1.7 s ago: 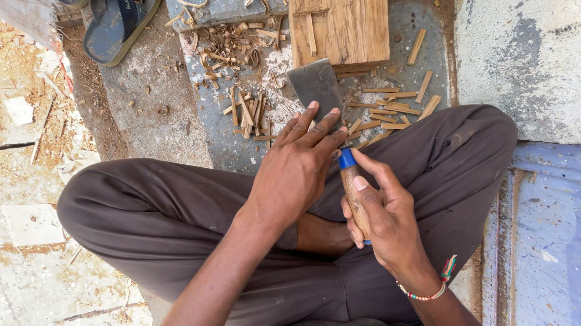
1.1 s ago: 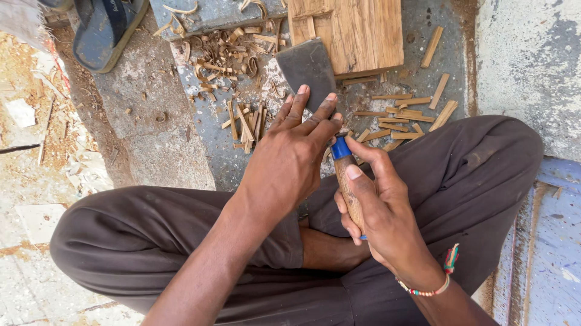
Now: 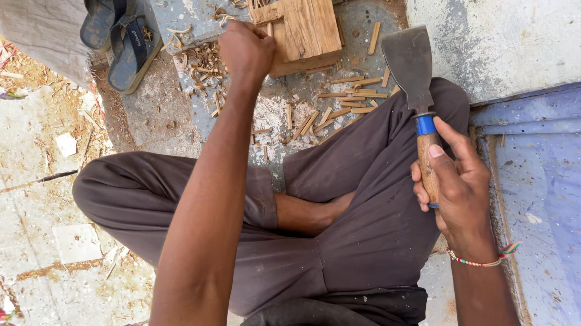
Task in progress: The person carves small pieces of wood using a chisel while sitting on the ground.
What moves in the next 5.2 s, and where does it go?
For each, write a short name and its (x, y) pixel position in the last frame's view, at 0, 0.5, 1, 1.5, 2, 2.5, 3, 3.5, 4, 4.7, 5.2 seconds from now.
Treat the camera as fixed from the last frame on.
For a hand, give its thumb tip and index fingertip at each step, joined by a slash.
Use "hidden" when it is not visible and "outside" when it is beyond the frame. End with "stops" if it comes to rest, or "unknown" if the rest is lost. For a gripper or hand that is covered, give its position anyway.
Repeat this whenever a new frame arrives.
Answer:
wide chisel with wooden handle and blue collar: (422, 107) (409, 111) (299, 121) (299, 119) (291, 79) (432, 117) (432, 121) (439, 124) (443, 125) (438, 122) (437, 121)
small pale wooden stick: (270, 30) (269, 43) (269, 43) (269, 43) (271, 40) (272, 38) (253, 63) (257, 85) (260, 95) (247, 122) (247, 120)
left hand: (264, 42)/(263, 41) (249, 33)/(256, 45) (291, 134)/(297, 107) (291, 133)/(298, 109) (286, 90)/(289, 64) (281, 41)/(269, 33) (251, 76)/(252, 72) (259, 91)/(260, 57) (258, 95)/(259, 49) (231, 122)/(244, 117) (227, 113)/(238, 99)
right hand: (432, 148)/(433, 121) (419, 151)/(421, 123) (314, 151)/(311, 128) (310, 143)/(309, 128) (298, 99)/(294, 82) (442, 155)/(444, 128) (445, 158)/(446, 134) (448, 159)/(453, 135) (451, 157)/(459, 134) (449, 153)/(451, 133) (447, 151)/(453, 130)

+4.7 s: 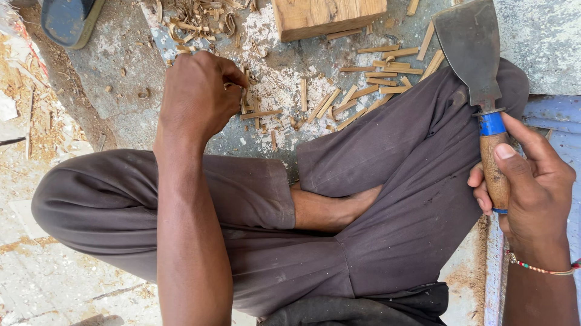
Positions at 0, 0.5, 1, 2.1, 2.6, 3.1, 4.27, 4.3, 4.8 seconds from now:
left hand: (224, 91)/(241, 84) (219, 78)/(232, 59) (243, 64)/(259, 60) (307, 51)/(306, 50) (280, 76)/(267, 72) (347, 63)/(349, 46) (232, 87)/(228, 78) (229, 88)/(223, 77) (355, 95)/(355, 74)
right hand: (500, 146)/(499, 119) (500, 145)/(502, 115) (500, 146)/(497, 116) (499, 148)/(484, 120) (499, 151)/(479, 123) (501, 152)/(481, 124) (505, 150)/(484, 121) stops

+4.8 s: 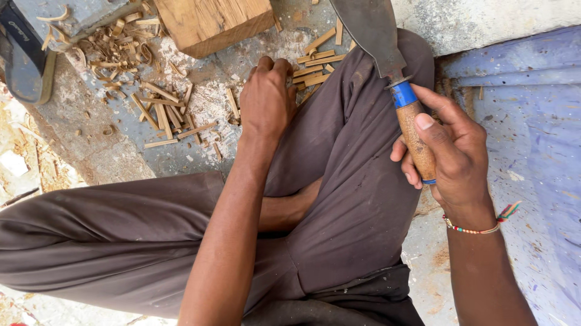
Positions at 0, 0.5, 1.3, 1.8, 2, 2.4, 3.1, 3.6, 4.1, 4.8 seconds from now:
wide chisel with wooden handle and blue collar: (397, 79) (398, 80) (397, 76) (407, 72) (413, 68) (416, 66) (414, 66) (408, 65) (397, 72) (235, 103)
small pale wooden stick: hidden hidden (289, 71) (209, 96) (164, 92) (168, 98) (177, 92) (181, 10) outside outside
left hand: (294, 91)/(288, 71) (297, 90)/(294, 73) (279, 86)/(287, 75) (241, 108)/(255, 84) (223, 98)/(234, 75) (209, 79)/(228, 68) (217, 75)/(222, 71) (202, 15)/(196, 22) outside/(176, 16) (229, 117)/(223, 75)
right hand: (421, 118)/(407, 92) (422, 118)/(408, 92) (422, 116)/(408, 92) (429, 113)/(420, 87) (432, 107)/(427, 83) (437, 104)/(432, 80) (433, 105)/(430, 81) (429, 103)/(424, 80) (409, 120)/(409, 88) (255, 143)/(254, 108)

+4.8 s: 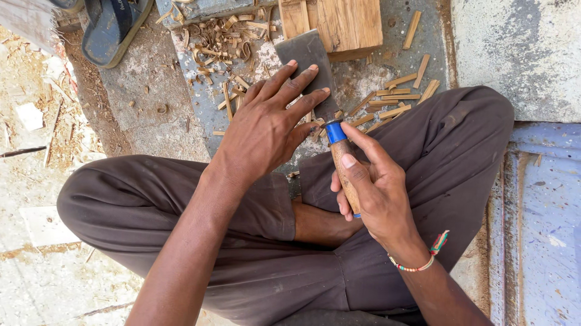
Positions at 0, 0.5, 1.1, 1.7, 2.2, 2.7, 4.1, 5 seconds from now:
wide chisel with wooden handle and blue collar: (329, 118) (325, 125) (321, 81) (407, 124) (395, 130) (378, 133) (324, 119) (323, 74)
small pale wooden stick: (304, 15) (304, 15) (303, 11) (301, 7) (288, 9) (293, 19) (304, 22) (304, 22)
left hand: (315, 128)/(325, 90) (304, 124)/(321, 98) (300, 88)/(316, 56) (303, 26)/(292, 13) (283, 9)/(275, 16) (284, 4)/(282, 12) (314, 133)/(317, 97) (311, 87)/(316, 45)
right hand: (345, 158)/(342, 126) (340, 161)/(337, 137) (335, 114)/(331, 93) (419, 168)/(414, 136) (406, 173)/(401, 140) (391, 177)/(389, 143) (343, 152)/(333, 126) (340, 106)/(330, 82)

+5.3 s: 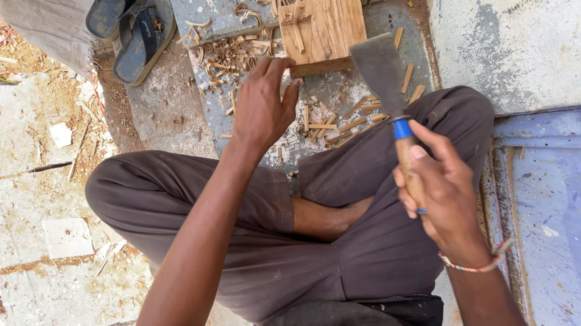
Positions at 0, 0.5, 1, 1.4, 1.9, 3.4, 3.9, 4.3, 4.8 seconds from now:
wide chisel with wooden handle and blue collar: (398, 112) (445, 130) (443, 131) (442, 131) (419, 134) (319, 121) stops
small pale wooden stick: (299, 37) (290, 41) (283, 44) (288, 43) (291, 43) (295, 50) stops
left hand: (296, 81)/(289, 64) (273, 43)/(267, 16) (276, 50)/(273, 38) (270, 44)/(273, 43) (284, 39)/(281, 42) (293, 48)/(286, 53) stops
right hand: (415, 152)/(409, 127) (457, 170)/(455, 144) (457, 169)/(451, 143) (457, 168)/(451, 142) (427, 175)/(429, 146) (338, 151)/(329, 131) (331, 156)/(325, 133) (336, 150)/(328, 132) (337, 150)/(328, 134)

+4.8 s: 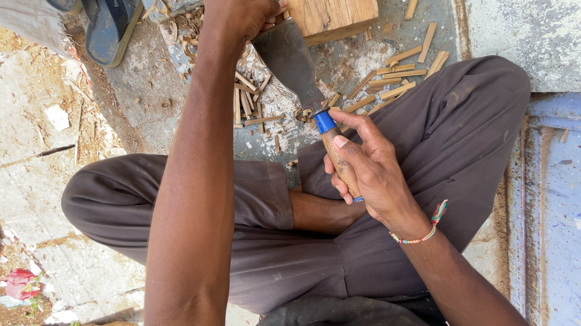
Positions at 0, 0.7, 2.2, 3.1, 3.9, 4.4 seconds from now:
wide chisel with wooden handle and blue collar: (317, 107) (315, 102) (326, 96) (493, 94) (505, 87) (501, 91)
small pale wooden stick: (286, 13) (284, 7) outside (256, 43) (260, 66) (252, 78)
left hand: (281, 5)/(276, 14) (281, 0)/(274, 10) (305, 106)/(319, 68) (251, 57)/(257, 45) (267, 78)/(274, 63) (252, 86)/(250, 82)
right hand: (339, 138)/(329, 115) (336, 132)/(326, 112) (346, 132)/(342, 110) (502, 134)/(509, 106) (514, 127)/(520, 100) (508, 128)/(514, 101)

